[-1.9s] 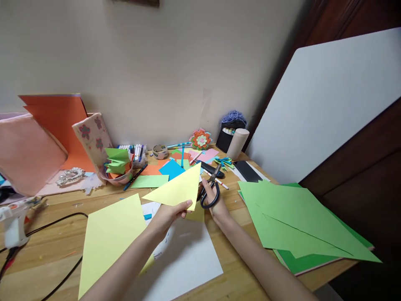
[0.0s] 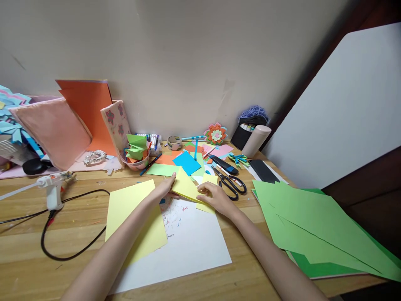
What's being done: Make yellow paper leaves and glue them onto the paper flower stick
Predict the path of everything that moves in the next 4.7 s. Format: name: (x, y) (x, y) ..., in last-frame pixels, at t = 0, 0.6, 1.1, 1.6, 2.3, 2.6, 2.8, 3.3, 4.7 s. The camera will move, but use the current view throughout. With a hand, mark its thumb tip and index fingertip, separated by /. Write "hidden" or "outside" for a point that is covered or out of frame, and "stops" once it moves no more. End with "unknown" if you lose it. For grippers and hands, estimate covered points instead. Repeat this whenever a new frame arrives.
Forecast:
folded yellow paper square: (185, 186) (192, 179) (185, 193) (184, 189) (182, 190) (180, 190) (179, 190) stops
left hand: (181, 173)/(184, 183) (182, 190)/(177, 180) (173, 218)/(183, 209) (195, 209)/(189, 199) (170, 204)/(171, 205) (167, 209)/(166, 210) (165, 206)/(164, 208) (165, 205)/(162, 207) (158, 207)/(159, 207)
right hand: (197, 199)/(198, 193) (209, 181)/(207, 184) (200, 190)/(197, 185) (188, 215)/(188, 201) (187, 200)/(189, 200) (186, 199)/(189, 198) (186, 198)/(188, 199) (185, 197)/(187, 199) (186, 195)/(185, 191)

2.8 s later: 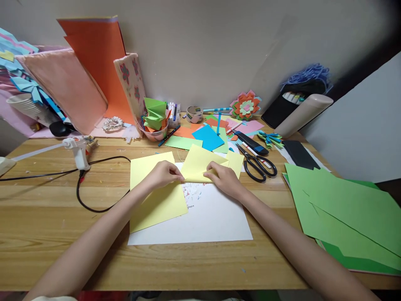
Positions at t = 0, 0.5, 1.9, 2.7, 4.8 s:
left hand: (185, 178)/(183, 180) (184, 177)/(181, 179) (177, 178)/(178, 178) stops
right hand: (207, 173)/(208, 174) (206, 171)/(207, 174) (206, 169)/(205, 165) (199, 185)/(193, 185) (232, 186)/(225, 187)

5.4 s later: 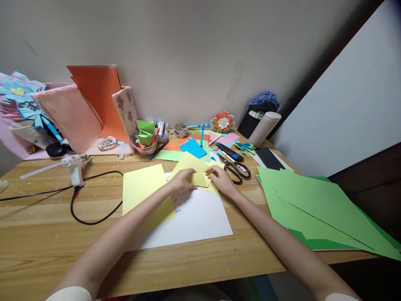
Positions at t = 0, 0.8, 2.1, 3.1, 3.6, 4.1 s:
left hand: (197, 188)/(197, 175) (186, 187)/(185, 189) (184, 180)/(181, 183) (180, 185)/(179, 183) stops
right hand: (213, 175)/(206, 174) (202, 182)/(203, 185) (199, 178)/(206, 180) (209, 177)/(207, 176) (187, 191)/(182, 192) unknown

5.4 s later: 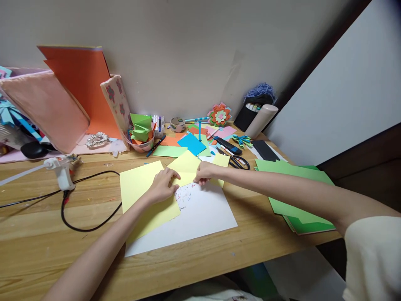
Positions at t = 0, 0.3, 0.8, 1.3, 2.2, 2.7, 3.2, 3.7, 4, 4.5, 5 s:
folded yellow paper square: (187, 166) (189, 167) (188, 166) (189, 166) (189, 167) (195, 165) (196, 165) (194, 172) (193, 170) stops
yellow paper offcut strip: (220, 165) (220, 165) (219, 165) (210, 142) (206, 142) stops
left hand: (178, 185)/(179, 181) (177, 185)/(179, 180) (177, 184)/(179, 180) (177, 184)/(179, 180) (183, 185)/(184, 181) (178, 180)/(188, 180) (182, 185)/(196, 177) (175, 189)/(190, 181) (186, 189)/(188, 178) stops
right hand: (196, 184)/(199, 183) (211, 179)/(215, 178) (217, 159)/(224, 154) (216, 135)/(217, 133) (207, 172)/(207, 162) (208, 169)/(210, 175) (206, 176)/(209, 158) (207, 186)/(204, 186) (202, 180)/(203, 181) (199, 175)/(202, 176) (198, 174)/(201, 176)

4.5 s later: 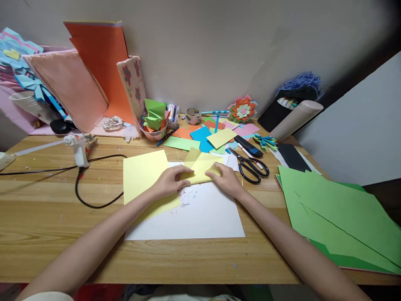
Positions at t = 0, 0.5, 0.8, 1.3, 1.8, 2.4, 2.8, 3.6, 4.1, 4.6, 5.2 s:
left hand: (191, 182)/(194, 173) (193, 185)/(194, 176) (192, 182)/(193, 176) (192, 182)/(198, 177) (193, 199)/(201, 181) (182, 200)/(186, 187) (177, 197)/(181, 191) (197, 193)/(199, 185) (192, 194)/(189, 192) (188, 197)/(185, 196) (188, 196)/(187, 195)
right hand: (208, 172)/(211, 174) (207, 171)/(211, 174) (206, 171)/(210, 174) (207, 170)/(209, 174) (207, 168)/(208, 172) (207, 168)/(208, 172) (207, 169)/(207, 169) (206, 187)/(201, 187) (225, 182)/(222, 186) (200, 190)/(189, 189) (214, 184)/(207, 185)

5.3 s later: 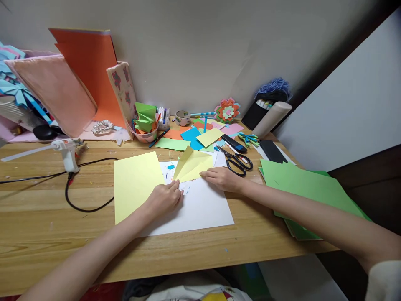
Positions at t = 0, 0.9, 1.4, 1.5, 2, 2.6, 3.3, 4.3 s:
folded yellow paper square: (192, 165) (199, 164) (189, 166) (188, 166) (184, 163) stops
left hand: (181, 192)/(180, 192) (207, 180)/(200, 161) (183, 175)/(198, 175) (180, 179)/(191, 177) (183, 174)/(179, 179) (181, 170)/(173, 175) (182, 169)/(176, 170) (171, 185)/(182, 179)
right hand: (209, 178)/(202, 180) (223, 163)/(213, 163) (209, 177)/(205, 177) (205, 179)/(202, 181) (200, 176)/(202, 180) (198, 173)/(204, 176) (200, 172)/(203, 175) (203, 181)/(200, 183)

